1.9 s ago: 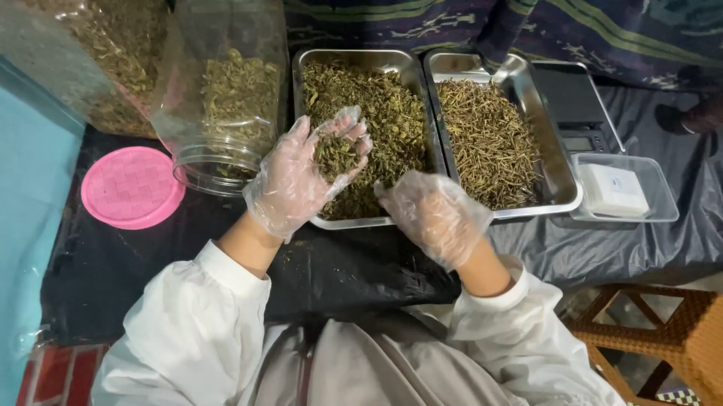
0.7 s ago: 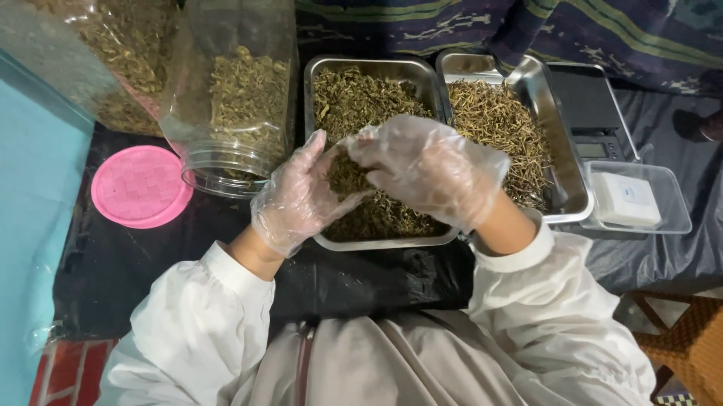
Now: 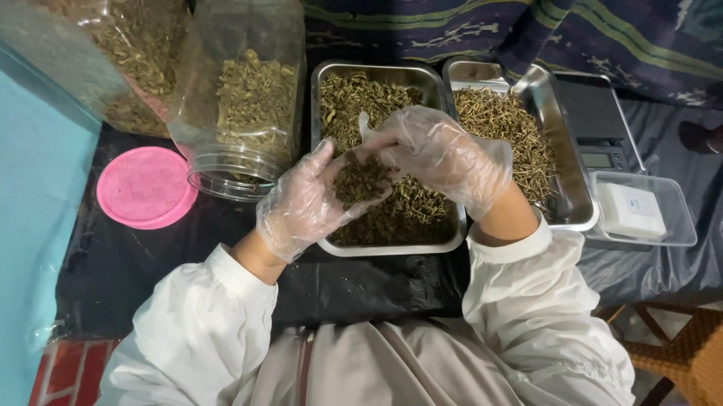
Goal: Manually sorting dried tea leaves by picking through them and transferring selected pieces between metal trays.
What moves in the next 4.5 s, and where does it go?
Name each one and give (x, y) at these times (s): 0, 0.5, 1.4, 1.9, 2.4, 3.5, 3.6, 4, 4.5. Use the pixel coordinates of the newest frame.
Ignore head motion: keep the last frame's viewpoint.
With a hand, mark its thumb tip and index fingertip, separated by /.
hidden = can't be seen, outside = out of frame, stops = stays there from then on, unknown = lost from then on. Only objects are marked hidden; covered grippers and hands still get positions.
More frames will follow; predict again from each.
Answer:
small handful of dried tea leaves: (361, 179) (362, 180) (360, 180) (349, 164) (351, 166) (360, 173) (364, 171) stops
left hand: (332, 128)/(380, 140) (328, 132)/(378, 146) (328, 131)/(380, 140) (327, 132)/(362, 121) (326, 132)/(365, 126) (326, 128)/(368, 138) (328, 132)/(372, 138) (328, 135)/(372, 142) (329, 137)/(360, 149)
right hand: (384, 158)/(367, 150) (398, 147)/(384, 143) (435, 132)/(400, 131) (548, 122)/(518, 107) (446, 126)/(454, 116) (359, 162)/(347, 154) (364, 146)/(352, 132) (377, 144)/(369, 136) (367, 152)/(359, 152)

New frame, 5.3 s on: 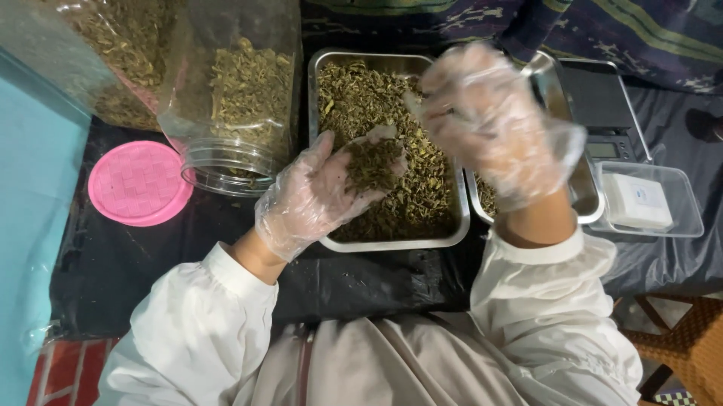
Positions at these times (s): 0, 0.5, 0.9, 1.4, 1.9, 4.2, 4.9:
left hand: (328, 132)/(383, 142) (333, 127)/(385, 134) (339, 131)/(385, 141) (335, 128)/(384, 142) (336, 132)/(390, 139) (336, 129)/(389, 137) (321, 133)/(366, 141)
right hand: (453, 121)/(428, 109) (548, 130)/(530, 141) (516, 110)/(414, 119) (507, 116)/(392, 115) (583, 137)/(508, 127) (519, 140)/(520, 140) (403, 155)/(381, 163)

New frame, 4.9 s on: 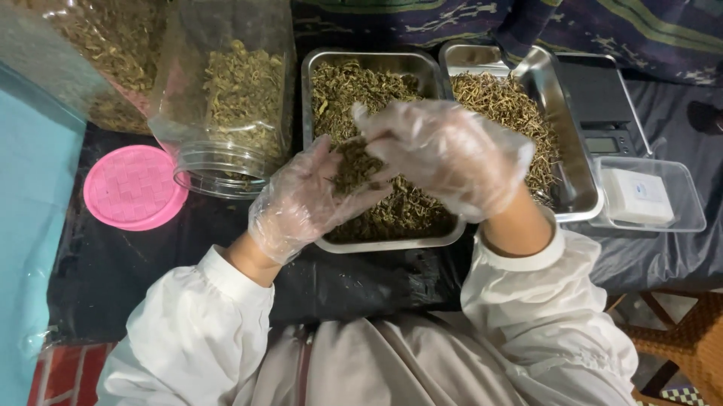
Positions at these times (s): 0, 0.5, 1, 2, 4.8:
small handful of dried tea leaves: (355, 166) (353, 168) (357, 164) (334, 191) hidden
left hand: (316, 133)/(361, 140) (323, 126)/(381, 147) (323, 138)/(375, 155) (329, 168)/(354, 163) (277, 216)/(335, 182)
right hand: (396, 154)/(374, 163) (360, 142)/(352, 149) (393, 130)/(389, 137) (506, 164)/(477, 134) (427, 156)/(419, 155)

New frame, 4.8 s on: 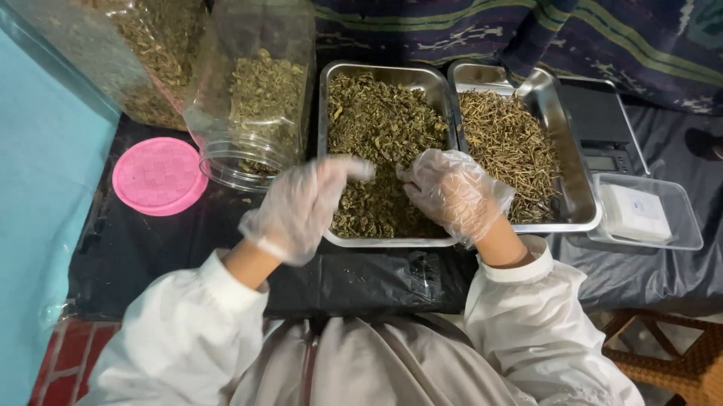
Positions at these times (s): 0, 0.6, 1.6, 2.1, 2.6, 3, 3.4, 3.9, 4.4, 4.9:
left hand: (296, 199)/(349, 174) (395, 137)/(406, 129) (351, 146)/(401, 131) (320, 133)/(383, 120) (335, 140)/(387, 125) (313, 130)/(376, 121) (313, 125)/(371, 117) (377, 144)/(399, 135) (372, 138)/(379, 123) (369, 145)/(386, 120)
right hand: (433, 164)/(426, 163) (381, 172)/(388, 118) (433, 125)/(448, 144) (435, 136)/(403, 134) (509, 123)/(438, 126) (489, 124)/(411, 137) (400, 167)/(400, 165) (421, 148)/(415, 155) (422, 156)/(427, 158) (439, 175)/(400, 159)

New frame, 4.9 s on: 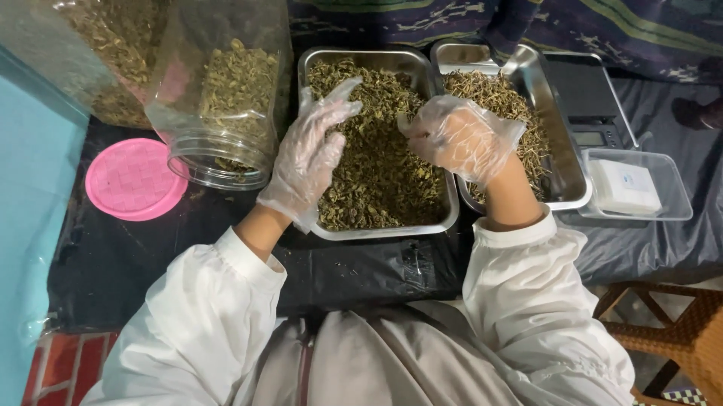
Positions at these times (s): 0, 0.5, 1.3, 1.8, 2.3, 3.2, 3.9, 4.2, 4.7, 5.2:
large handful of dried tea leaves: hidden hidden hidden hidden hidden hidden (337, 169) (350, 160) (344, 155) (347, 160)
left hand: (347, 133)/(363, 105) (344, 134)/(355, 95) (338, 130)/(332, 78) (334, 127)/(341, 79) (295, 131)/(307, 86) (305, 110)/(327, 70) (324, 117)/(352, 133) (328, 123)/(369, 120) (318, 120)/(362, 114) (322, 121)/(374, 123)
right hand: (421, 160)/(381, 146) (474, 142)/(487, 132) (377, 163)/(361, 153) (397, 137)/(384, 124) (330, 187)/(336, 129) (373, 150)/(372, 146) (330, 178)/(322, 161) (413, 155)/(382, 126) (483, 119)/(395, 104) (452, 121)/(392, 108)

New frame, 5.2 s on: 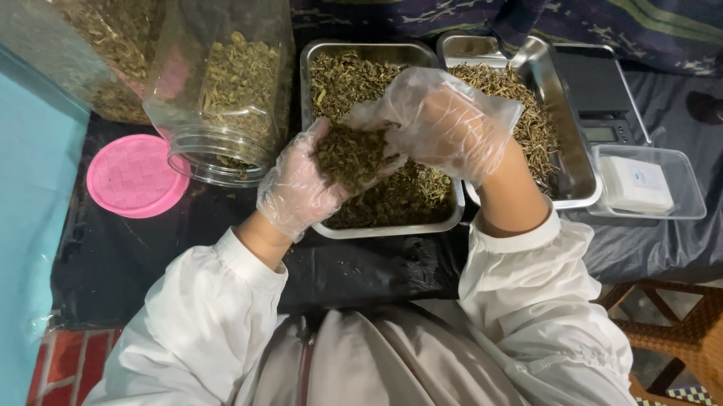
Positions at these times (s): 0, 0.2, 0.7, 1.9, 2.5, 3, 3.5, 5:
large handful of dried tea leaves: (351, 156) (349, 155) (350, 155) (348, 133) (348, 143) (346, 143) (340, 143) (351, 144)
left hand: (326, 115)/(379, 117) (327, 115)/(374, 115) (323, 116)/(364, 119) (326, 97)/(364, 93) (325, 107)/(365, 109) (324, 104)/(365, 102) (341, 148)/(336, 106) (335, 101)/(386, 103)
right hand: (462, 115)/(399, 101) (502, 117)/(399, 102) (409, 89)/(382, 84) (554, 120)/(494, 94) (382, 128)/(379, 129) (414, 109)/(411, 103) (365, 160)/(370, 166) (543, 65)/(417, 66)

